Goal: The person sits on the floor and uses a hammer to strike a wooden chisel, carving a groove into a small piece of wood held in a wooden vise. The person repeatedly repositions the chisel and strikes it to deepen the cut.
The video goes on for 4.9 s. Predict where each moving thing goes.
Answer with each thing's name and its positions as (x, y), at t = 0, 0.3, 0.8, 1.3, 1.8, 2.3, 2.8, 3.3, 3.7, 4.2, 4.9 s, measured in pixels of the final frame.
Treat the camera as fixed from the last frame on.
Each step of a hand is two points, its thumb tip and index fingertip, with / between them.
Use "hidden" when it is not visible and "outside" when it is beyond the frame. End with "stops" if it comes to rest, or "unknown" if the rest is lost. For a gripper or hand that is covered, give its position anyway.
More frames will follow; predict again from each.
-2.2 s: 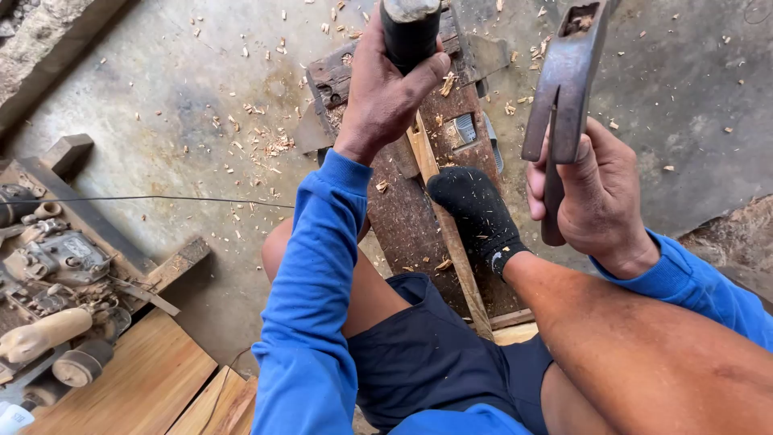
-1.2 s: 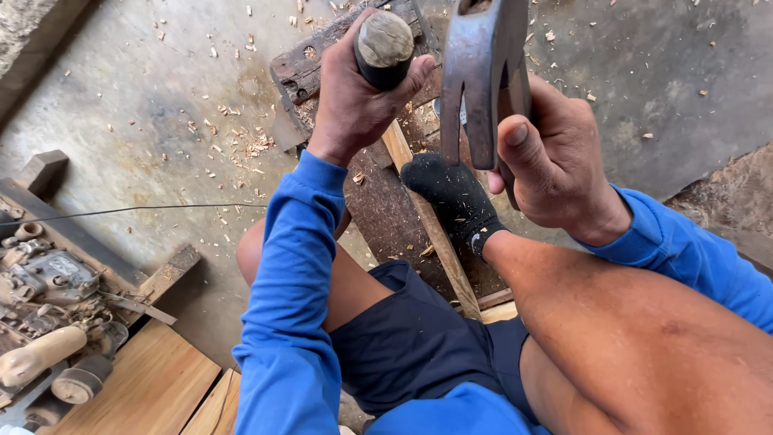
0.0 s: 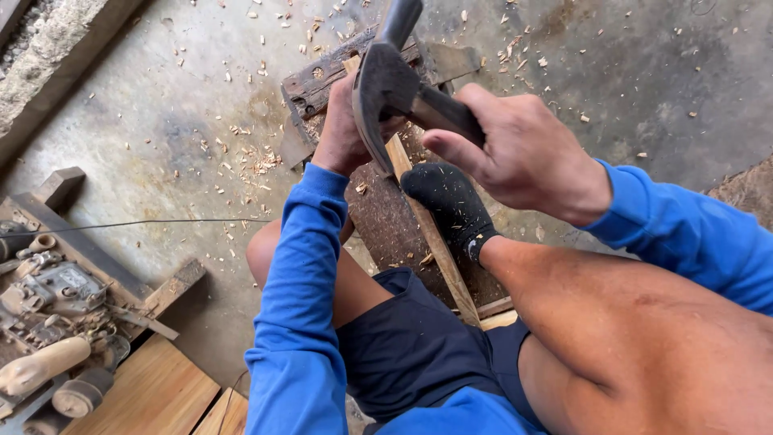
claw hammer: (413, 97) (394, 113) (377, 140) (415, 83) (447, 68) (442, 120) (393, 118) (395, 127) (514, 83) (482, 107) (433, 133)
black-handled chisel: hidden hidden (374, 104) (335, 48) (361, 78) (385, 105) (370, 103) (349, 99) (327, 96) (312, 93) (351, 125)
left hand: (406, 109)/(394, 73) (401, 110)/(390, 95) (412, 116)/(399, 103) (366, 53)/(361, 45) (427, 101)/(417, 63) (412, 120)/(401, 100) (409, 141)/(399, 101) (396, 117)/(386, 105) (365, 95)/(336, 68) (344, 65)/(321, 61) (383, 104)/(366, 101)
right hand: (430, 143)/(462, 122) (410, 152)/(444, 125) (400, 184)/(431, 146) (431, 140)/(458, 129) (464, 128)/(469, 127) (442, 157)/(458, 133) (413, 152)/(450, 125) (417, 159)/(451, 134) (525, 126)/(505, 127) (487, 143)/(493, 159) (437, 182)/(471, 160)

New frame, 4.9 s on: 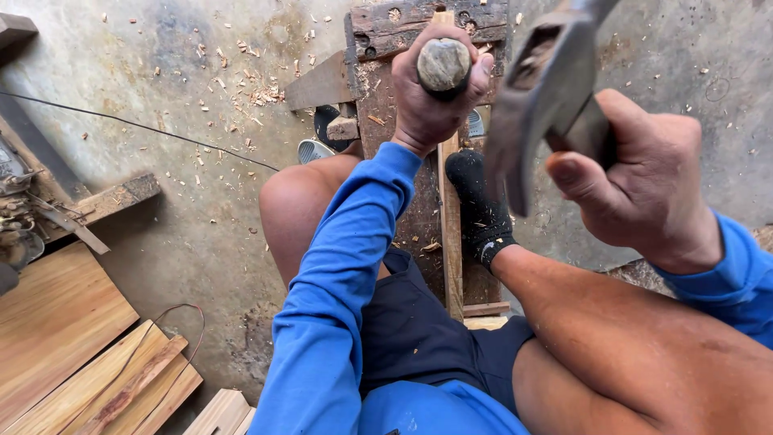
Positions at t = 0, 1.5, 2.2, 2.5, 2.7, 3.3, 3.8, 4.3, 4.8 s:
claw hammer: (558, 109) (514, 84) (519, 93) (476, 128) (455, 116) (469, 151) (466, 177) (492, 137) (511, 79)
black-handled chisel: (443, 73) (428, 50) (413, 81) (428, 79) (437, 78) (450, 85) (457, 92) (450, 72) (442, 75)
left hand: (488, 62)/(473, 52) (469, 54)/(457, 37) (465, 73)/(451, 60) (458, 64)/(452, 65) (473, 73)/(457, 73) (479, 71)/(465, 68) (490, 71)/(471, 68) (506, 74)/(491, 58) (514, 73)/(503, 52)
right hand: (549, 161)/(575, 152) (522, 135)/(566, 118) (522, 158)/(558, 131) (492, 188)/(531, 136) (481, 160)/(536, 122) (499, 201)/(548, 137) (496, 226)/(548, 161) (505, 178)/(557, 145) (531, 133)/(585, 113)

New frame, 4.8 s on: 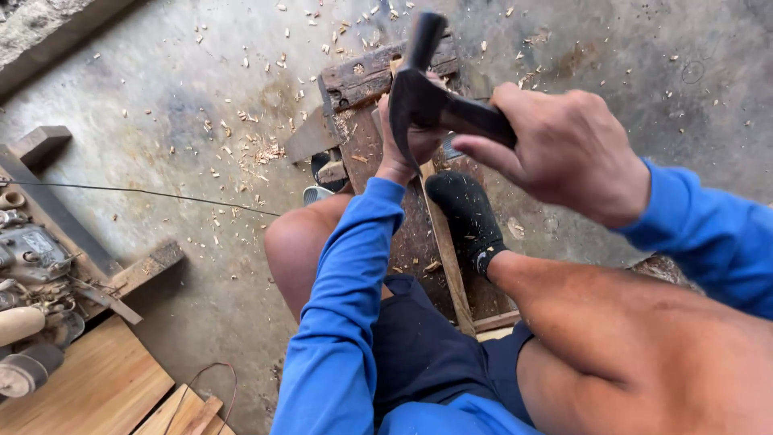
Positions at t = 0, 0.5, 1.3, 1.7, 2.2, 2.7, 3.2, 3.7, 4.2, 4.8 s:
claw hammer: (441, 109) (520, 123) (384, 148) (428, 115) (456, 115) (476, 129) (481, 130) (465, 101) (440, 117) (483, 100)
black-handled chisel: (388, 111) (392, 104) (364, 114) (378, 102) (397, 86) (394, 99) (407, 96) (377, 89) (385, 94) (355, 85)
left hand: (455, 100)/(441, 84) (424, 100)/(406, 97) (418, 93)/(404, 94) (436, 89)/(423, 69) (450, 83)/(435, 73) (436, 97)/(425, 87) (448, 107)/(436, 91) (419, 94)/(414, 85) (433, 97)/(421, 82) (402, 85)/(385, 80)
right hand: (468, 150)/(511, 126) (510, 169)/(531, 144) (434, 182)/(483, 144) (439, 167)/(482, 120) (457, 150)/(488, 119) (472, 182)/(500, 124) (466, 171)/(490, 135) (469, 150)/(496, 129) (462, 157)/(496, 135) (486, 156)/(515, 145)

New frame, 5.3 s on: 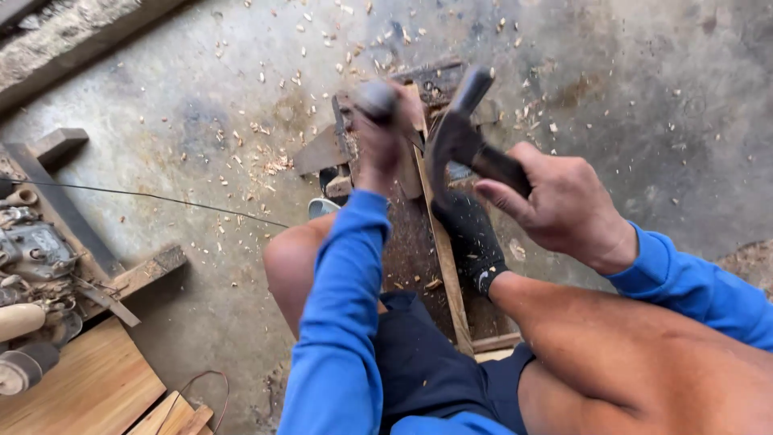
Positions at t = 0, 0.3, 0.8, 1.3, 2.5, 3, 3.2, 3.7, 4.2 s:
claw hammer: (473, 149) (518, 120) (499, 130) (508, 126) (525, 116) (518, 114) (529, 118) (480, 218) (471, 164)
black-handled chisel: (380, 106) (328, 113) (362, 136) (405, 126) stops
wooden-handled chisel: (409, 175) (409, 175) (409, 175) (378, 140) (354, 94) hidden hidden (367, 197) (405, 388)
left hand: (406, 97)/(404, 95) (346, 79)/(339, 75) (384, 136)/(340, 120) (405, 137)/(375, 127) (390, 127)/(360, 89) (385, 132)/(353, 90) (398, 136)/(373, 89) (416, 166)/(397, 120) (420, 122)/(399, 78)
right hand: (481, 190)/(510, 175) (514, 171)/(524, 167) (499, 179)/(515, 179) (507, 173)/(515, 175) (527, 159)/(513, 164) (523, 160)/(510, 160) (521, 176)/(531, 154) (488, 258)/(503, 202) (484, 216)/(498, 201)

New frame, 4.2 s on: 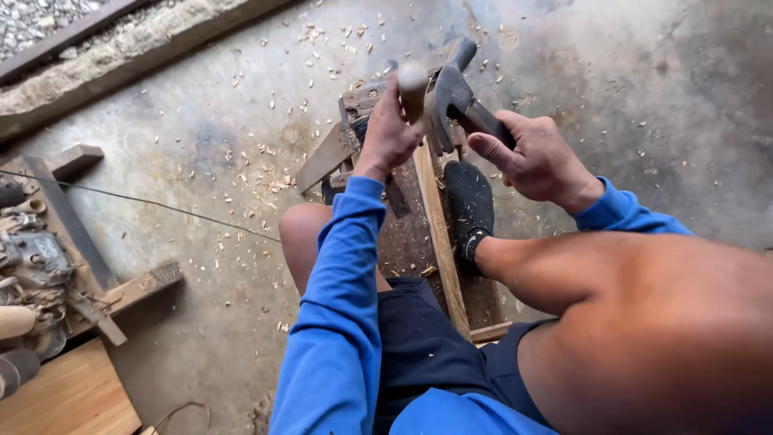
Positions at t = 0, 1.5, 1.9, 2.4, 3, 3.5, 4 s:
claw hammer: (463, 106) (511, 65) (479, 82) (526, 61) (524, 70) (528, 79) (523, 83)
wooden-handled chisel: (413, 94) (418, 95) (443, 103) (425, 96) (411, 54) (440, 0) (427, 46)
left hand: (425, 107)/(411, 71) (443, 112)/(429, 87) (446, 122)/(441, 90) (447, 101)/(434, 89) (422, 54)/(414, 59) (435, 24)/(421, 7) (457, 58)/(445, 61)
right hand: (473, 141)/(485, 145) (516, 86)/(499, 114) (480, 111)/(488, 109) (527, 86)/(513, 110) (526, 92)/(510, 115) (530, 95)/(512, 117) (526, 100)/(510, 125)

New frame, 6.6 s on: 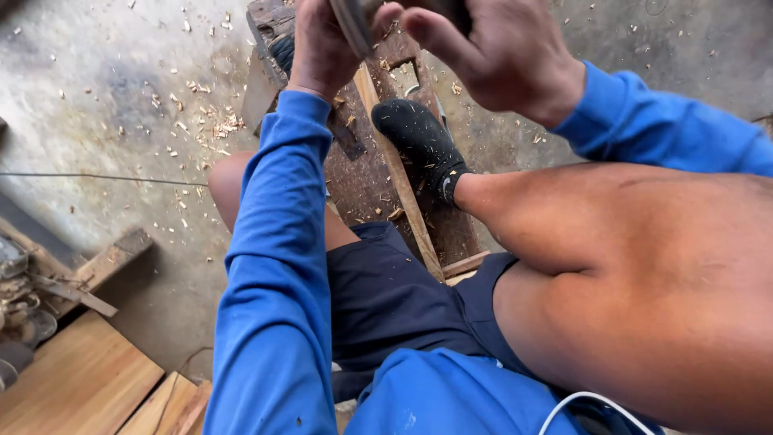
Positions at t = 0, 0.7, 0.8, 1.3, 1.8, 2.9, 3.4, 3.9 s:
claw hammer: (405, 12) outside outside outside outside (364, 0) outside outside
wooden-handled chisel: hidden outside outside outside (347, 29) hidden (344, 19) outside
left hand: (395, 16)/outside outside outside outside outside (384, 26)/(375, 1) (375, 3)/outside outside
right hand: (427, 31)/(421, 22) outside outside outside outside (397, 46)/(428, 12) (422, 7)/outside outside

